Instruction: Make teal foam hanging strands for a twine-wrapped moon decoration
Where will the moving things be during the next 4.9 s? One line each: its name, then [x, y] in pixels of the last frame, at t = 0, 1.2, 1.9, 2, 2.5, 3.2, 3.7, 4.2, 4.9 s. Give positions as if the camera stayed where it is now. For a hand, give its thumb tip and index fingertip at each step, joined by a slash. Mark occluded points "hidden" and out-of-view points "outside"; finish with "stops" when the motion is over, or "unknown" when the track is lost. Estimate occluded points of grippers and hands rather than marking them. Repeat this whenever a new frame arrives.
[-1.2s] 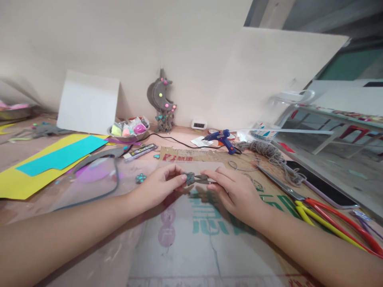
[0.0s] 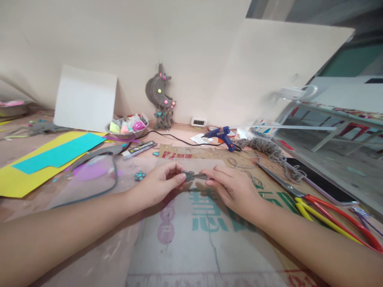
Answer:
small metal thread snips: [202, 177] [201, 177] [203, 177] [203, 177] [203, 179] [200, 181] [201, 181] [219, 176] [214, 176]
twine strand with grey and teal stars: [189, 176] [188, 175] [191, 174] [191, 174] [192, 183] [193, 185] [194, 185] [194, 183] [197, 188]
left hand: [189, 175]/[184, 180] [189, 174]/[182, 179] [189, 175]/[186, 180] [189, 174]/[186, 180] [189, 183]/[185, 186] [187, 187]/[186, 189] [188, 187]/[186, 189] [189, 181]/[186, 182] [183, 187]/[190, 187]
right hand: [210, 180]/[202, 174] [209, 181]/[202, 174] [209, 182]/[203, 172] [209, 182]/[203, 172] [209, 183]/[202, 175] [208, 185]/[201, 178] [209, 184]/[202, 178] [209, 181]/[209, 171] [200, 184]/[201, 191]

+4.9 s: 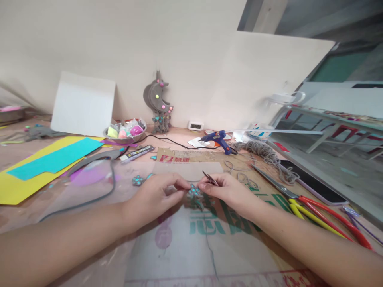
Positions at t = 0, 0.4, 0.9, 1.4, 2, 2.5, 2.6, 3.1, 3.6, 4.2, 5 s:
small metal thread snips: [211, 179] [209, 184] [212, 185] [199, 183] [199, 182] [201, 178] [204, 174] [212, 185] [212, 182] [206, 171] [200, 181]
twine strand with grey and teal stars: [194, 191] [193, 194] [192, 190] [188, 184] [188, 184] [187, 183] [187, 183] [192, 186] [194, 194] [189, 182] [190, 186]
left hand: [180, 191]/[187, 190] [181, 190]/[190, 185] [187, 186]/[183, 194] [182, 181]/[178, 189] [183, 180]/[178, 188] [183, 180]/[179, 188] [183, 179]/[178, 188] [187, 183]/[183, 192] [186, 192]/[196, 187] [186, 180]/[184, 186] [187, 188]/[185, 193]
right hand: [196, 187]/[198, 194] [197, 188]/[201, 198] [198, 186]/[197, 188] [205, 188]/[195, 176] [206, 185]/[197, 178] [207, 182]/[198, 174] [209, 179]/[200, 170] [196, 184]/[194, 190] [197, 184]/[202, 195] [208, 173]/[201, 169] [200, 187]/[196, 179]

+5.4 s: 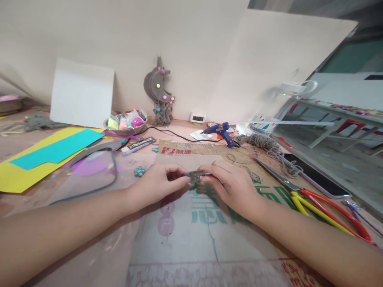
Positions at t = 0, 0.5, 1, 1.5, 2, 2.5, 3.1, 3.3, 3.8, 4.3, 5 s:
small metal thread snips: [202, 174] [210, 167] [211, 180] [210, 176] [203, 172] [200, 172] stops
left hand: [190, 179]/[188, 185] [190, 173]/[186, 185] [190, 183]/[188, 193] [191, 181]/[191, 187] [188, 174]/[182, 183] stops
right hand: [204, 177]/[199, 170] [204, 173]/[202, 165] [199, 181]/[197, 186] [199, 177]/[200, 185] [206, 176]/[198, 166] stops

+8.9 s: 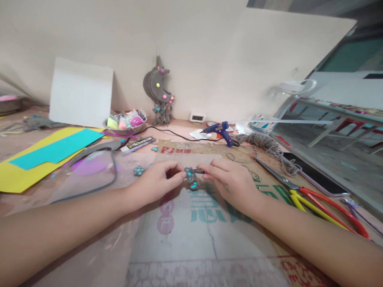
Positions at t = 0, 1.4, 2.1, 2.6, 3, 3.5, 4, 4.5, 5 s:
small metal thread snips: [199, 171] [199, 171] [204, 172] [206, 173] [203, 173] [205, 171] [212, 175] stops
twine strand with grey and teal stars: [190, 176] [191, 177] [192, 176] [197, 178] [198, 183] [198, 180] [195, 177] stops
left hand: [186, 174]/[182, 182] [186, 175]/[182, 182] [187, 174]/[183, 182] [188, 173]/[189, 178] [192, 184]/[189, 192] [188, 174]/[183, 185] [191, 176]/[191, 176] [190, 179]/[193, 176] [182, 166]/[182, 174]
right hand: [206, 174]/[199, 168] [205, 174]/[199, 169] [199, 180]/[197, 171] [208, 177]/[201, 175] [202, 176]/[201, 175] [208, 174]/[201, 172] [200, 175]/[199, 181] [198, 180]/[197, 185] [198, 177]/[198, 184]

